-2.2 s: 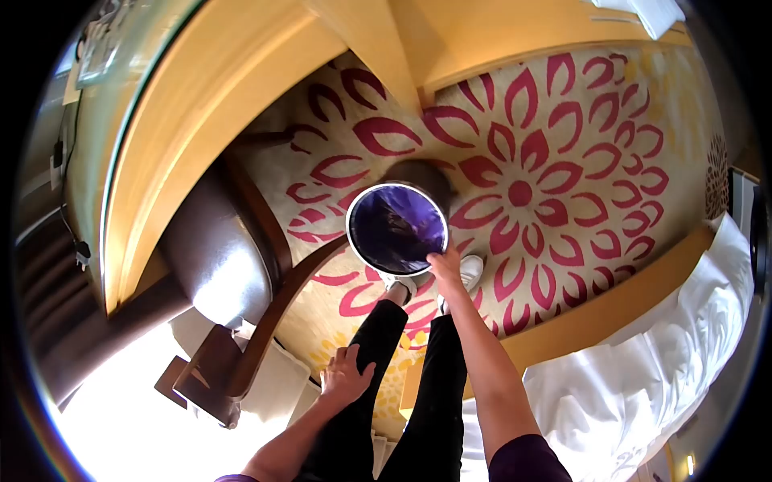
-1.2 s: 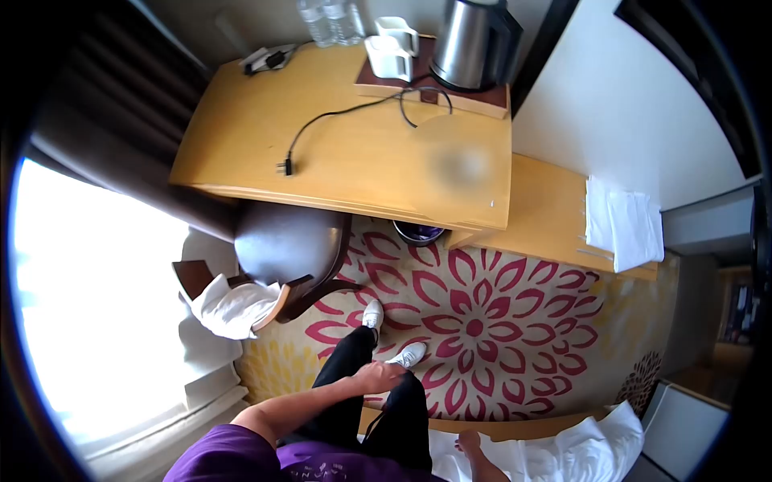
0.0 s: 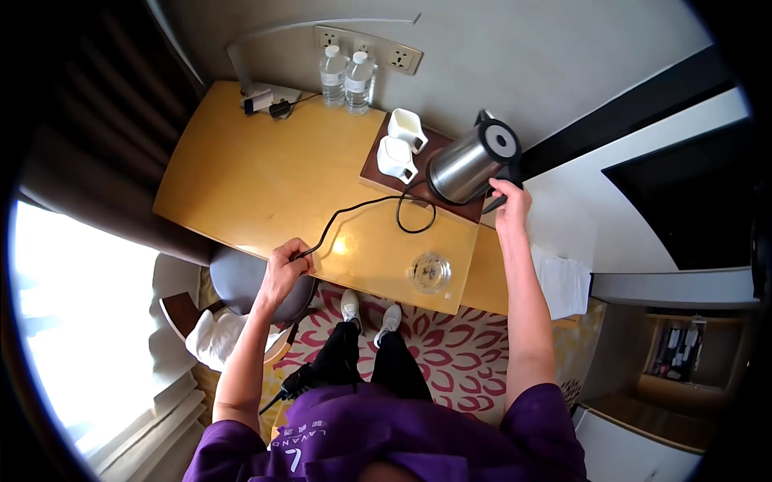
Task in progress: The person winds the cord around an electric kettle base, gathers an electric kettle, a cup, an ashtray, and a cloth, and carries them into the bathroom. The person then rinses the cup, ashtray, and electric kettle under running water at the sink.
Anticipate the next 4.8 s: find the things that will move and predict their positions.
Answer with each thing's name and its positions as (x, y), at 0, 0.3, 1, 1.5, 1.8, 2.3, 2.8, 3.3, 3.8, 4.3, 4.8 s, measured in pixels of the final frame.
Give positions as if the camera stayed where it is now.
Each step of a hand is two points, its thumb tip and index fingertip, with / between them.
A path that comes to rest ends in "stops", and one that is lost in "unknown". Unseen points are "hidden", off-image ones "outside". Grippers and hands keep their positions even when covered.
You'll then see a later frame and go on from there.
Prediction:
stainless steel electric kettle: (470, 163) (508, 181) (318, 216) stops
black round kettle base with cord: (448, 198) (448, 198) (448, 198) (448, 198) (470, 171) (552, 285) (531, 258) (486, 331) (488, 305) (499, 304) (490, 302)
left hand: (305, 261)/(309, 259) (317, 234)/(322, 231) (448, 235)/(438, 226) (466, 337)/(469, 320) (471, 389)/(481, 376) (562, 318)/(587, 272) (596, 274)/(585, 263) (571, 339)/(563, 332) (560, 313)/(556, 306) (560, 304)/(564, 290) (562, 309)/(566, 293)
right hand: (493, 179)/(499, 178) (540, 230)/(544, 211) (355, 249)/(348, 229) (457, 223)/(443, 219) (502, 200)/(493, 189) (611, 300)/(604, 273) (623, 319)/(620, 292) (584, 329)/(589, 310) (582, 324)/(582, 339) (576, 332)/(573, 349) (563, 317)/(546, 322)

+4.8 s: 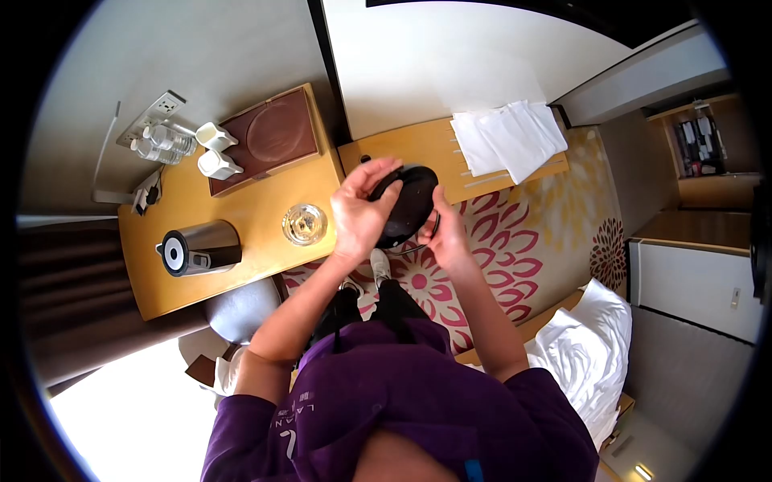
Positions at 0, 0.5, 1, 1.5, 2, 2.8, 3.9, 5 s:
black round kettle base with cord: (402, 206) (410, 236) (401, 215) (415, 211) (403, 231) (408, 240) (407, 245) (408, 237)
left hand: (398, 184)/(390, 162) (406, 193)/(409, 188) (397, 184)/(388, 188) (407, 203)/(396, 191) (404, 196)/(402, 197) (410, 210)/(406, 203) (414, 219)/(401, 219) (414, 213)/(403, 209)
right hand: (442, 184)/(429, 201) (430, 200)/(429, 203) (440, 197)/(432, 214) (450, 190)/(441, 199) (438, 211)/(432, 191) (432, 212)/(437, 205) stops

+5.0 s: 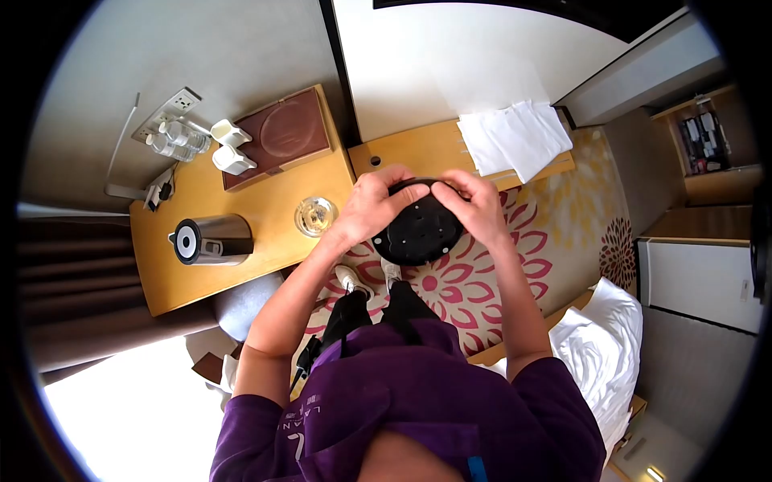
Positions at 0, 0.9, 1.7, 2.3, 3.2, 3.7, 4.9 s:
black round kettle base with cord: (417, 224) (404, 195) (385, 200) (377, 207) (384, 211) (322, 143) (294, 129)
left hand: (423, 191)/(412, 189) (391, 177)/(382, 180) (385, 173)/(385, 151) (382, 166)/(378, 167) (362, 186)/(372, 192) (285, 192)/(313, 190) (248, 287)/(250, 282)
right hand: (437, 188)/(437, 179) (417, 203)/(416, 208) (415, 212)/(423, 226) (420, 212)/(430, 223) (416, 189)/(411, 151) (276, 123)/(279, 102) (241, 117)/(244, 107)

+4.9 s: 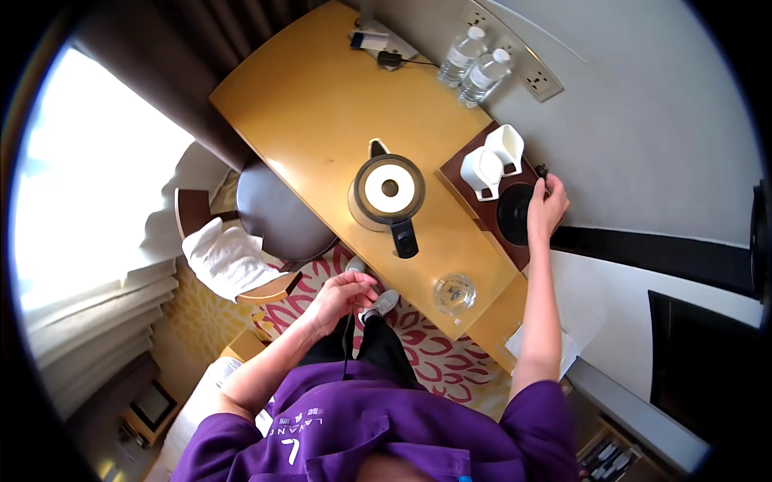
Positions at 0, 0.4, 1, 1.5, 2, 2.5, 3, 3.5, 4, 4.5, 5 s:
stainless steel electric kettle: (386, 193) (385, 193) (490, 228) (558, 294) (533, 295) (422, 168) (417, 190) (549, 273) (574, 321) (526, 249) (381, 107)
white terry cloth: (227, 259) (227, 259) (227, 259) (227, 259) (227, 259) (227, 259) (161, 249) (263, 91) (387, 198) (325, 170) (346, 219)
left hand: (364, 285)/(372, 283) (325, 226)/(327, 226) (329, 161)/(324, 158) (453, 299)/(458, 296) (341, 280)/(330, 284) (219, 265)/(197, 258) (130, 214)/(142, 204) (305, 90)/(289, 72) (427, 234)/(430, 209) (349, 187)/(357, 165) (361, 258)/(370, 232)
right hand: (541, 181)/(548, 176) (382, 250)/(393, 248) (512, 298)/(529, 274) (559, 348)/(566, 344) (542, 356)/(551, 343) (454, 237)/(462, 227) (454, 251)/(461, 229) (570, 362)/(581, 349) (573, 399)/(586, 390) (549, 338)/(562, 319) (391, 145)/(397, 143)

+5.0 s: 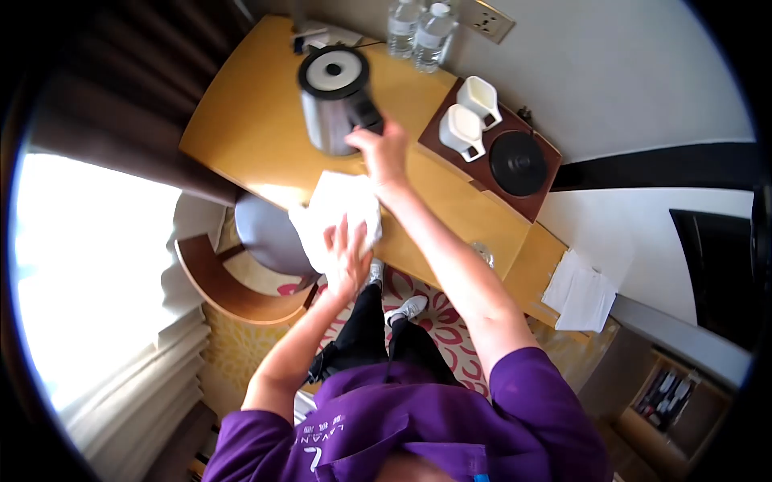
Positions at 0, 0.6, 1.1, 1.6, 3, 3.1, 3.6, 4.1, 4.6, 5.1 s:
white terry cloth: (338, 219) (362, 218) (378, 203) (469, 244) (357, 224) (360, 215) (358, 215) (363, 324) (443, 390) (448, 424)
clear glass ashtray: (481, 255) (481, 255) (469, 262) (540, 325) (452, 257) stops
white square ceramic cup: (479, 99) (479, 99) (479, 99) (479, 99) (478, 100) (478, 97) (536, 111) (518, 213) (460, 345) (468, 394)
left hand: (363, 254)/(364, 226) (394, 234)/(394, 207) (415, 224)/(425, 198) (499, 280)/(516, 261) (370, 194)/(360, 163) (372, 185)/(361, 160) (372, 183)/(361, 168) (393, 275)/(379, 297) (440, 347)/(453, 366) (446, 402)/(461, 406)
right hand: (351, 133)/(357, 129) (403, 175)/(428, 144) (454, 281)/(496, 245) (523, 332)/(575, 321) (500, 109)/(495, 120) (488, 107)/(483, 122) (540, 141)/(546, 144) (536, 240)/(553, 253) (470, 379)/(506, 376) (481, 432)/(514, 409)

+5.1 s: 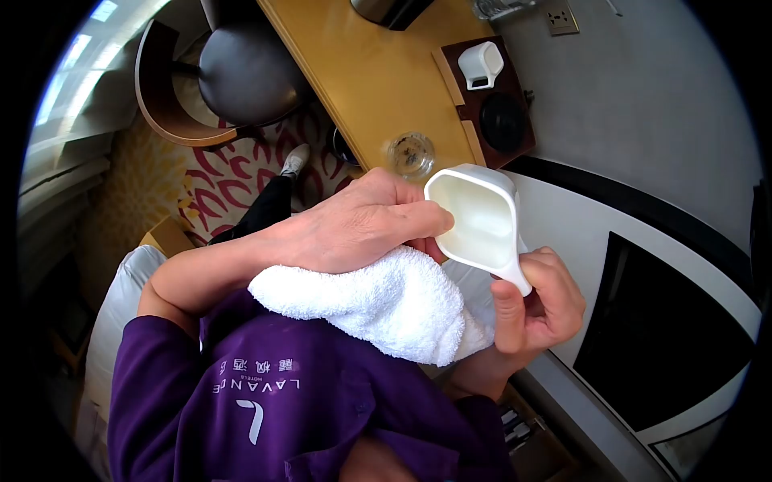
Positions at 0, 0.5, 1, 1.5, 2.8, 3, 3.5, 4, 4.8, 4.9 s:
stainless steel electric kettle: (388, 10) (388, 10) (388, 10) (388, 10) (388, 10) (388, 10) outside (485, 231) (403, 455) (409, 457)
white terry cloth: (380, 301) (370, 302) (360, 279) (367, 298) (283, 209) (272, 197) (258, 171) (283, 229) (435, 445) (442, 448)
clear glass ashtray: (410, 154) (410, 154) (410, 154) hidden (322, 122) (298, 111) (277, 105) (314, 170) (460, 437) (464, 442)
white square ceramic cup: (474, 219) (469, 236) (453, 211) (401, 156) (283, 104) (280, 79) (279, 73) (329, 138) hidden hidden
left hand: (447, 219)/(436, 253) (423, 235)/(412, 261) (407, 207)/(412, 229) (399, 240)/(416, 217) (308, 156)/(317, 135) (285, 147)/(293, 128) (264, 123)/(275, 119) (293, 191)/(314, 184) (455, 442)/(442, 439) (455, 447)/(442, 445)
right hand: (480, 278)/(511, 267) (533, 249)/(517, 251) (523, 224)/(495, 261) (455, 192)/(425, 222) (336, 143)/(352, 134) (309, 133)/(331, 122) outside (434, 267)/(441, 257) (381, 447)/(380, 444) (389, 450)/(388, 447)

